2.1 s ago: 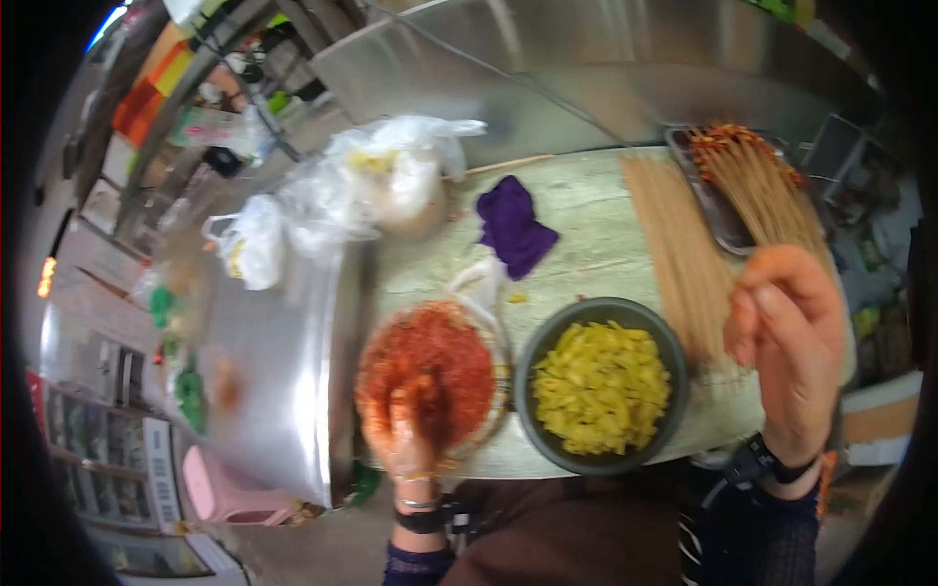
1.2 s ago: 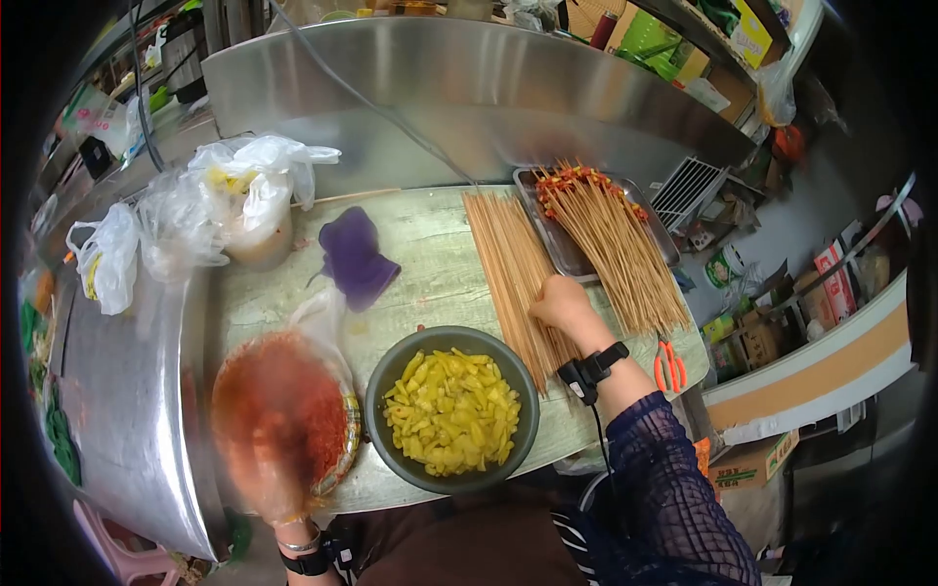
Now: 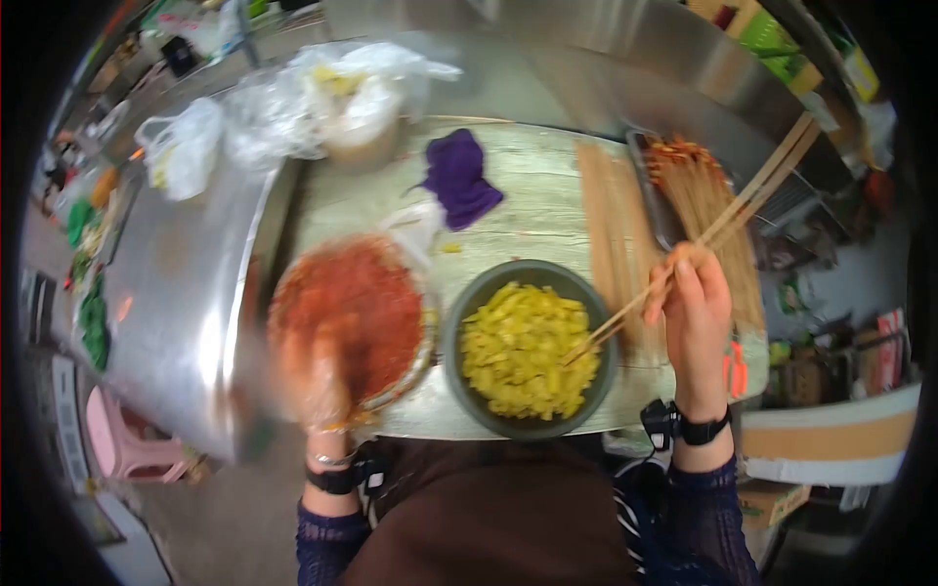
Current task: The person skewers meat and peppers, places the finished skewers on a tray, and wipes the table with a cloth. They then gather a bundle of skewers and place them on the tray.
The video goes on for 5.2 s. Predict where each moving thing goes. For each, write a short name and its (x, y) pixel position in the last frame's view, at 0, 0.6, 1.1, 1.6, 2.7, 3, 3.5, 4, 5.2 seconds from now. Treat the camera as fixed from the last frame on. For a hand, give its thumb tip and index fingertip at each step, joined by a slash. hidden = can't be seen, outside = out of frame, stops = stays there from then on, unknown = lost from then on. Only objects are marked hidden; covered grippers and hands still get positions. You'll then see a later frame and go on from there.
pair of bamboo skewers: (698, 246) (668, 377) (678, 372) (678, 372) (715, 349) (731, 342) (731, 376) (664, 380) (735, 368)
left hand: (323, 326)/(319, 302) (317, 344)/(312, 334) (387, 333)/(389, 322) (349, 316)/(350, 310) (349, 320)/(347, 298) (350, 323)/(356, 295) (361, 322)/(359, 302) (414, 331)/(460, 322) (421, 343)/(423, 328)
right hand: (681, 263)/(667, 262) (637, 352)/(616, 379) (671, 345)/(645, 363) (670, 345)/(646, 363) (702, 315)/(672, 322) (696, 303)/(666, 315) (681, 325)/(660, 334) (679, 361)/(622, 370) (715, 342)/(682, 366)

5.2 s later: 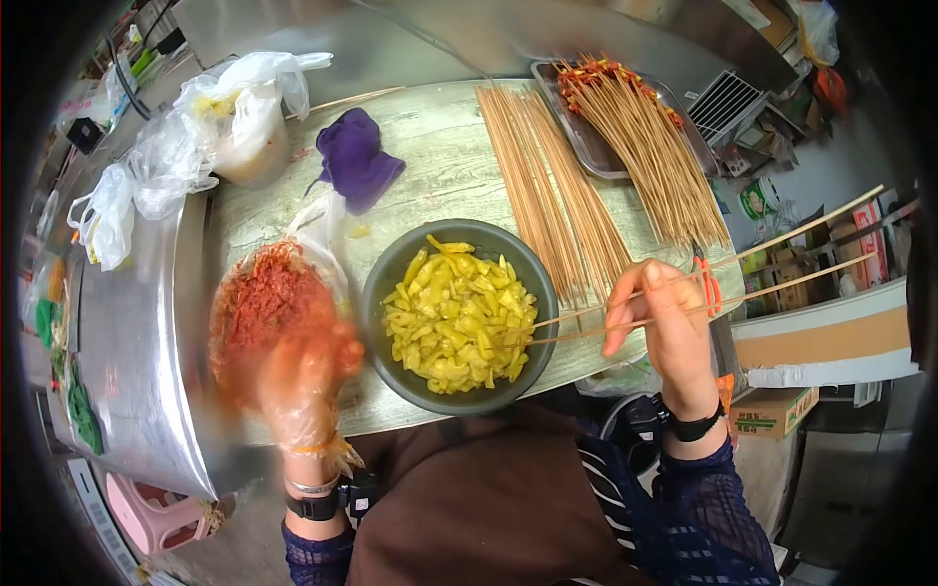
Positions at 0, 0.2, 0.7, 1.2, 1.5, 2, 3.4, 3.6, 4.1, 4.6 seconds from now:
pair of bamboo skewers: (686, 293) (676, 295) (602, 398) (599, 336) (566, 265) (574, 257) (545, 419) (463, 414) (416, 434) (504, 303)
left hand: (319, 343)/(326, 325) (324, 345)/(334, 331) (396, 365)/(370, 314) (363, 350)/(361, 320) (380, 361)/(379, 335) (359, 342)/(371, 310) (315, 320)/(324, 300) (314, 316)/(318, 292) (279, 326)/(281, 306) (235, 336)/(231, 301)
right hand: (652, 267)/(618, 302) (640, 270)/(606, 307) (537, 402)/(513, 385) (608, 302)/(549, 333) (578, 221)/(533, 260) (558, 218)/(519, 263) (478, 403)/(454, 386) (444, 425)/(430, 397) (352, 405)/(333, 395) (500, 293)/(483, 293)

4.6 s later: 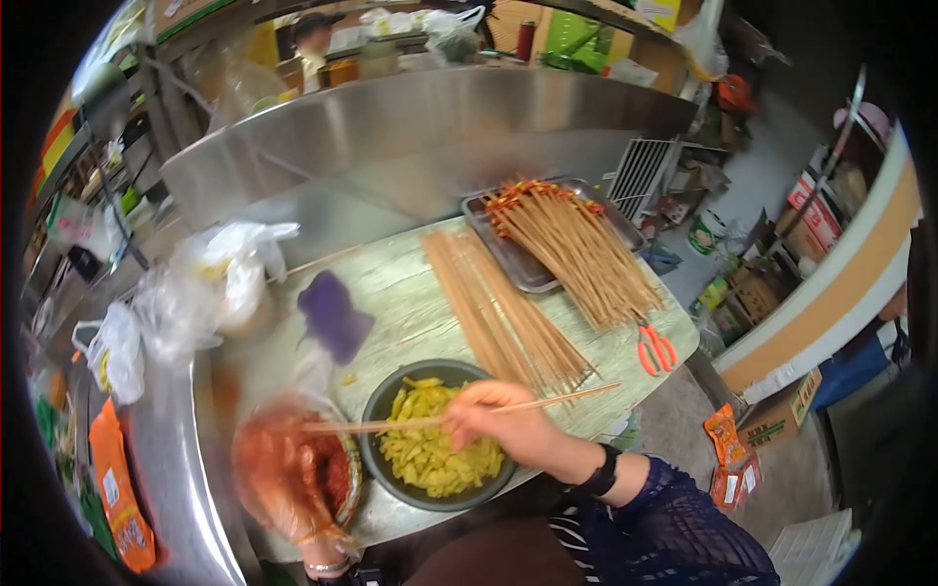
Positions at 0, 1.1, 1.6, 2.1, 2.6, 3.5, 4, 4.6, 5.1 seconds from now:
pair of bamboo skewers: hidden hidden (510, 297) (481, 269) (499, 363) (531, 403) stops
left hand: (265, 466)/(254, 440) (271, 473)/(257, 456) (277, 470)/(259, 454) (275, 472)/(263, 454) (270, 471)/(258, 453) (305, 489)/(295, 487) (278, 479)/(270, 477) (250, 465)/(238, 454) (274, 466)/(266, 468)
right hand: (457, 412)/(446, 413) (518, 322)/(522, 317) (507, 297)/(509, 303) (460, 232)/(463, 241) (458, 413)/(453, 418) (539, 370)/(524, 395) stops

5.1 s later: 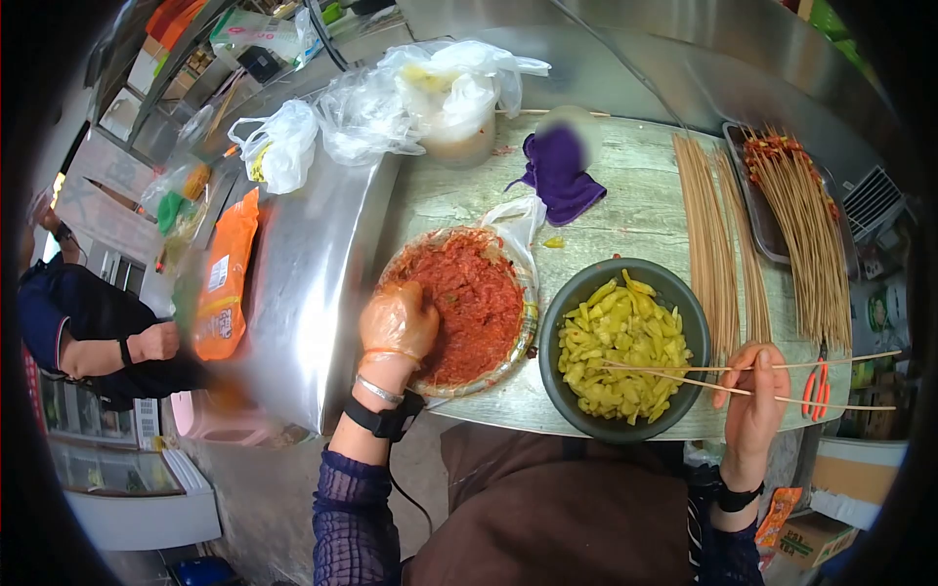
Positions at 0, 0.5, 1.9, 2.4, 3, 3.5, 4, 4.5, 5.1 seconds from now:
pair of bamboo skewers: (750, 379) (750, 383) (761, 384) (734, 395) (659, 460) (685, 335) (678, 294) (659, 265) (657, 262)
left hand: (429, 301)/(418, 301) (427, 306)/(431, 298) (458, 307)/(451, 287) (473, 310)/(474, 299) (511, 337)/(503, 299) (507, 341)/(511, 320) (500, 345)/(508, 323) (480, 334)/(489, 306) (458, 327)/(479, 310)
right hand: (767, 351)/(743, 365) (764, 353)/(740, 368) (759, 355)/(727, 363) (697, 367)/(673, 383) (619, 448)/(608, 420) (741, 303)/(706, 317) (695, 252)/(665, 279) (649, 233)/(624, 261) (632, 230)/(607, 262)

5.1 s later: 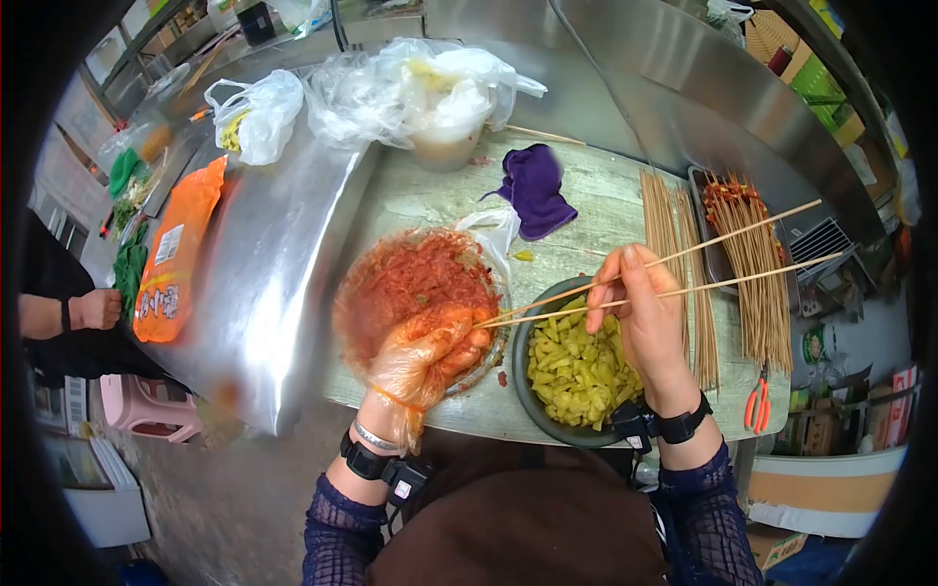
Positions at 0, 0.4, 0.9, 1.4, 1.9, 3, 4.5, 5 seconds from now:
pair of bamboo skewers: (652, 278) (665, 371) (610, 447) (543, 451) (533, 457) hidden hidden hidden
pair of bamboo skewers: hidden hidden hidden hidden hidden hidden (756, 285) (702, 352)
left hand: (443, 327)/(462, 312) (417, 305)/(441, 293) (431, 310)/(443, 290) (417, 302)/(426, 284) (416, 302)/(421, 285) (407, 292)/(373, 261) (411, 307)/(402, 276) (366, 303)/(359, 280)
right hand: (634, 248)/(606, 275) (672, 347)/(620, 353) (538, 427)/(547, 407) (486, 427)/(496, 407) (475, 420)/(476, 400) (814, 270)/(808, 262) (764, 276)/(756, 278) (637, 366)/(629, 374)

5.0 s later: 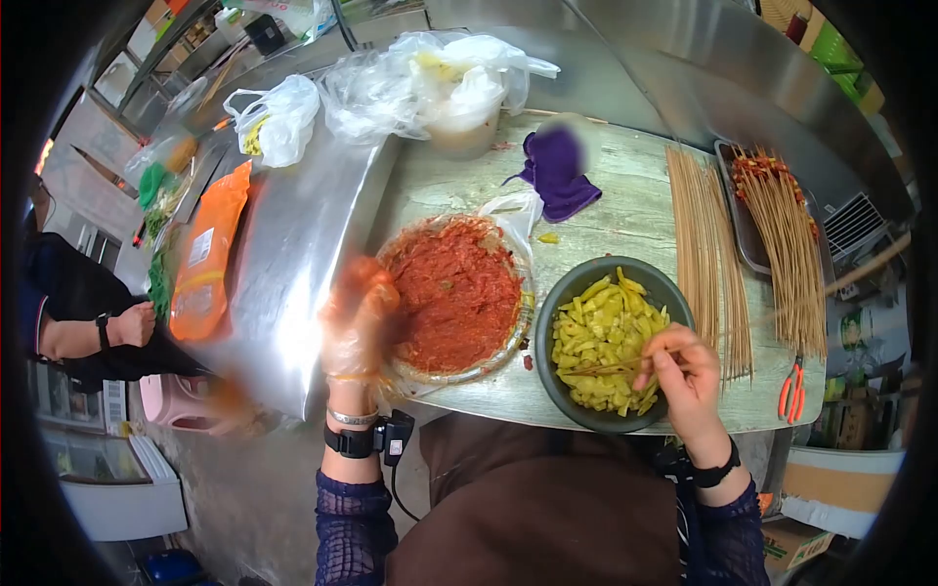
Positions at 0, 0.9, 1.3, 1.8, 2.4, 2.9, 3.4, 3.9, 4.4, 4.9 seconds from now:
pair of bamboo skewers: (725, 334) (750, 390) (750, 388) (748, 391) (752, 374) (737, 350) (744, 368) (652, 442) (680, 269) (679, 249)
left hand: (386, 290)/(378, 269) (442, 311)/(430, 307) (432, 291)/(440, 281) (425, 280)/(439, 289) (456, 286)/(443, 258) (468, 291)/(470, 286) (454, 290)/(476, 286) (499, 312)/(499, 285) (488, 326)/(497, 303) (483, 316)/(492, 293)
right hand: (657, 349)/(650, 357) (719, 360)/(694, 377) (720, 356)/(696, 374) (717, 360)/(692, 377) (713, 338)/(686, 343) (665, 317)/(644, 334) (721, 332)/(681, 343) (594, 403)/(579, 391) (662, 239)/(630, 266) (635, 231)/(608, 262)

